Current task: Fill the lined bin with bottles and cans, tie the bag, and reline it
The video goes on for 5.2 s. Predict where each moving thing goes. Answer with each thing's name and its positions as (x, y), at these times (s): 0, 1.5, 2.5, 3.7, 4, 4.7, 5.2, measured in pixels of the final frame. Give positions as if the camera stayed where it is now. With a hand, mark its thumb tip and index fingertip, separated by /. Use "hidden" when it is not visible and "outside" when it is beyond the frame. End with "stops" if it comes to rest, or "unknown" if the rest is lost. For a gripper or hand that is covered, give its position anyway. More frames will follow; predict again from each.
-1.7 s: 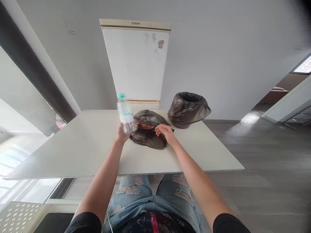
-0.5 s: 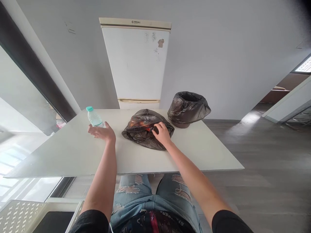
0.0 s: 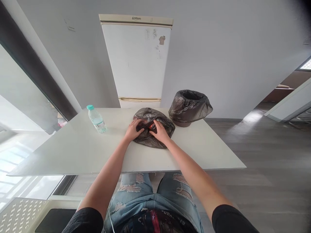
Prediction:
orange soda can: (151, 126) (152, 123) hidden hidden (119, 123) stops
right hand: (151, 127)/(153, 115) (161, 121)/(158, 112) (152, 130)/(152, 124) (155, 128)/(154, 130) (155, 128)/(154, 129) (166, 121)/(163, 117) (167, 117)/(168, 115)

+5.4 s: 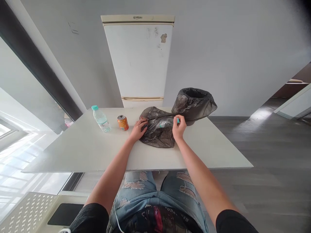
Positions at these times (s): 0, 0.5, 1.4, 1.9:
clear plastic bottle with teal cap: (165, 124) (152, 133) (112, 126) (88, 133)
left hand: (147, 123)/(150, 118) (141, 117)/(145, 122) (117, 122)/(111, 119) (99, 129)/(84, 128)
right hand: (177, 113)/(176, 113) (166, 115)/(165, 117) (156, 127)/(157, 129) (159, 124)/(164, 130)

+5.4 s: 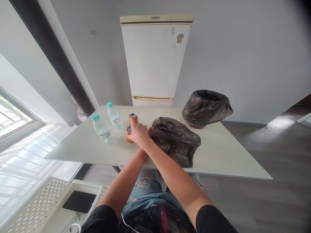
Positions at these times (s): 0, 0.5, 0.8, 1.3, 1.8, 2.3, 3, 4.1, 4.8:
black plastic trash bag: hidden hidden (171, 142) (166, 160) (184, 149) (187, 146) (169, 144) (164, 141) (166, 141)
right hand: (128, 130)/(131, 119) (155, 127)/(154, 126) (180, 151)/(177, 148) (185, 125)/(182, 125) (217, 117)/(214, 116) (220, 116)/(216, 117) (202, 134)/(200, 135) (192, 135)/(192, 129) (191, 134)/(193, 129)

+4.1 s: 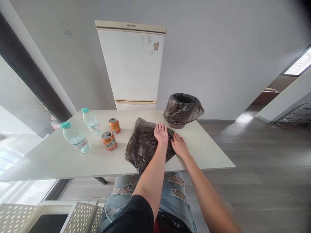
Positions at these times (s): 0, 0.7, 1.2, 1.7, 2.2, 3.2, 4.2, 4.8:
black plastic trash bag: (147, 144) (150, 143) (150, 143) (149, 143) (154, 143) (152, 144) (150, 144) (153, 158)
left hand: (156, 123)/(156, 118) (132, 119)/(133, 116) (138, 118)/(139, 115) (131, 149)/(133, 149) (130, 150)/(133, 148) (136, 155)/(139, 147) (137, 161)/(138, 153) (133, 165)/(140, 164)
right hand: (173, 135)/(173, 129) (172, 135)/(174, 129) (175, 132)/(175, 128) (181, 135)/(178, 134) (185, 132)/(187, 135) (158, 124)/(158, 120) (156, 136)/(155, 131) (171, 164)/(166, 164)

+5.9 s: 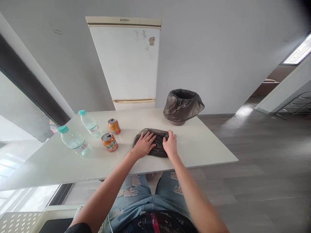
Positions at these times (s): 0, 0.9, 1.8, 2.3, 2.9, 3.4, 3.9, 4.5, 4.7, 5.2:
black plastic trash bag: (153, 142) (152, 142) (151, 142) (152, 142) (151, 141) (152, 148) (151, 152) (152, 144) (150, 143) (150, 142)
left hand: (156, 140)/(158, 131) (154, 140)/(155, 131) (147, 122)/(151, 118) (137, 120)/(139, 115) (137, 141)/(141, 141) (147, 170)/(147, 153) (143, 154)/(146, 153) (145, 130)/(145, 131) (154, 136)/(155, 132) (153, 140)/(156, 135)
right hand: (168, 133)/(169, 125) (156, 138)/(158, 131) (156, 139)/(158, 131) (156, 139)/(158, 131) (162, 147)/(160, 144) (169, 161)/(165, 155) (170, 155)/(167, 159) (164, 132)/(164, 136) (165, 134)/(163, 133) (152, 139)/(151, 132)

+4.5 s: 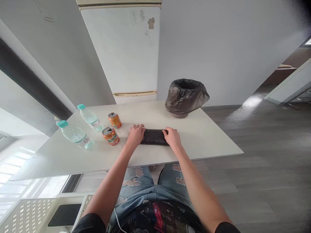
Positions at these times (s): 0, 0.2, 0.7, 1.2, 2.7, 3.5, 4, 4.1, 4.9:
black plastic trash bag: (153, 137) (152, 136) (151, 135) (152, 135) (153, 136) (153, 142) (156, 153) (157, 155) (158, 143)
left hand: (146, 124)/(146, 124) (155, 129)/(156, 126) (154, 134)/(158, 128) (154, 133)/(156, 126) (139, 125)/(143, 123) (145, 129)/(149, 130) (143, 166)/(149, 151) (143, 167)/(149, 149) (150, 142)/(147, 150)
right hand: (165, 126)/(165, 129) (166, 127)/(165, 126) (154, 132)/(153, 125) (159, 132)/(159, 125) (167, 128)/(166, 121) (162, 160)/(159, 144) (172, 158)/(159, 148) (173, 157)/(159, 151) (162, 140)/(163, 142)

